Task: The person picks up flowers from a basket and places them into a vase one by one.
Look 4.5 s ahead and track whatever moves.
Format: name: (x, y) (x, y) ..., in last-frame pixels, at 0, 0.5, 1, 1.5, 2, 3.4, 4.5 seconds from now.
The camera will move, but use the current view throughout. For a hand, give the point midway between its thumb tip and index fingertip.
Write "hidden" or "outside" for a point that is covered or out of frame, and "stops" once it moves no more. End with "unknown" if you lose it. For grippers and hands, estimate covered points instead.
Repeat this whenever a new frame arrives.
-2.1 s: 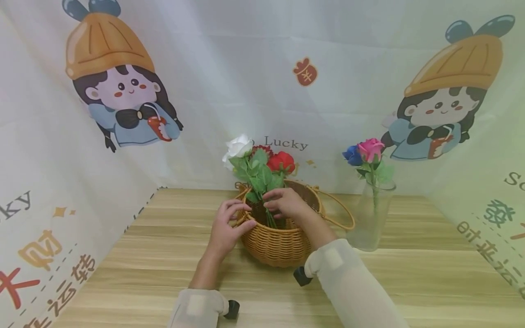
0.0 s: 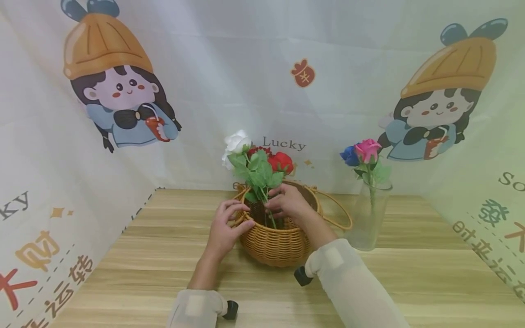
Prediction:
white artificial rose: (238, 144) (234, 145) (228, 141) (252, 113) (290, 90) (447, 26) (403, 73)
right hand: (260, 196) (259, 201) (259, 196) (266, 184) (289, 169) (368, 135) (372, 158)

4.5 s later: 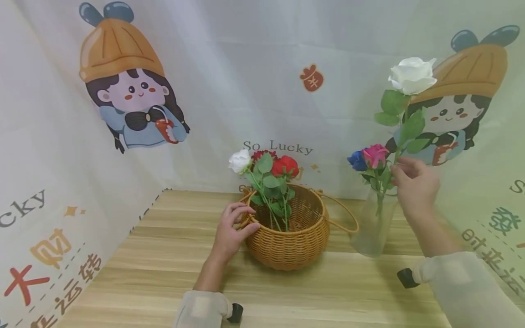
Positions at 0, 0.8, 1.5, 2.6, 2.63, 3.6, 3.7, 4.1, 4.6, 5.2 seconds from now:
white artificial rose: (412, 78) (360, 139) (365, 139) stops
right hand: (380, 163) (376, 174) (363, 178) (312, 185) (310, 185) (273, 181) (269, 184) (264, 197) (264, 203) (265, 209)

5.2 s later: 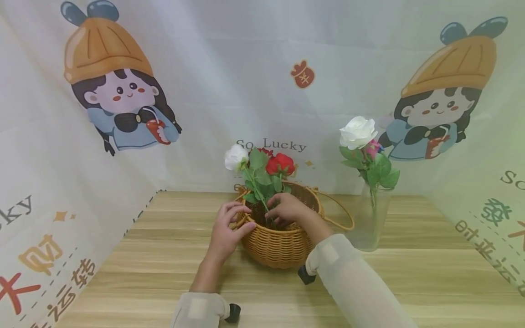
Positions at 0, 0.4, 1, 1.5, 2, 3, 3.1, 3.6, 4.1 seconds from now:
white artificial rose: (236, 159) (237, 159) (244, 148) (249, 138) (256, 126) (271, 100) (267, 99) (301, 77) (351, 62)
right hand: (260, 208) (262, 206) (264, 204) (264, 201) (264, 192) (272, 177) (272, 176) (287, 166) (317, 159)

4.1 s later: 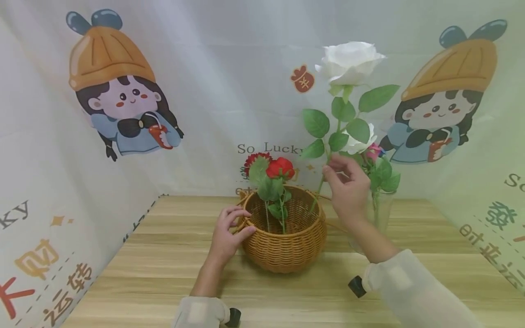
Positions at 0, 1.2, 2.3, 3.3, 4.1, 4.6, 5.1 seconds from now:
white artificial rose: (349, 67) (385, 44) (393, 82) (393, 140) stops
right hand: (317, 163) (367, 142) (375, 162) (379, 176) (349, 177) (322, 181) (297, 178)

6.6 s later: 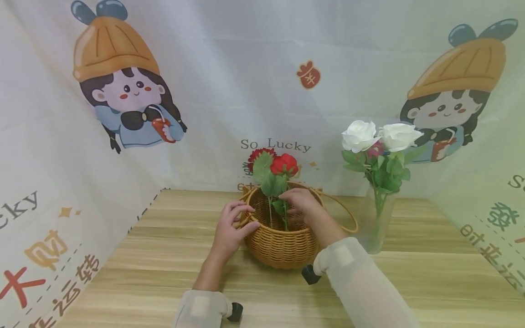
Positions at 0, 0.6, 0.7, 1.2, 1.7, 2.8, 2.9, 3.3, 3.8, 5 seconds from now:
red artificial rose: (284, 165) (284, 165) (285, 166) (289, 161) (285, 153) (286, 145) (288, 144) (296, 136) (313, 121) (412, 99)
right hand: (273, 194) (274, 195) (274, 194) (277, 192) (277, 192) (279, 188) (280, 187) (282, 181) (293, 171) (357, 154)

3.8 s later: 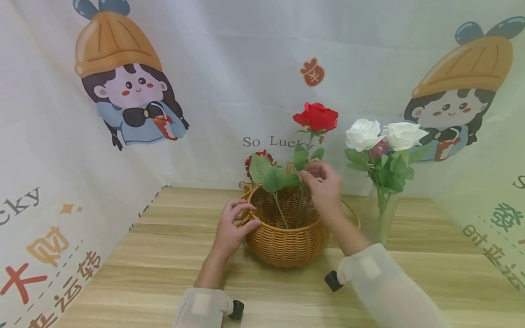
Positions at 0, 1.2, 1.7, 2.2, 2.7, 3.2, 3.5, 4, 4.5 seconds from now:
red artificial rose: (317, 119) (418, 98) (438, 97) (476, 79) (469, 96) (460, 113) (453, 119) (425, 132) (411, 140)
right hand: (296, 169) (360, 153) (385, 153) (405, 140) (400, 149) (396, 159) (392, 164) (382, 172) (375, 178)

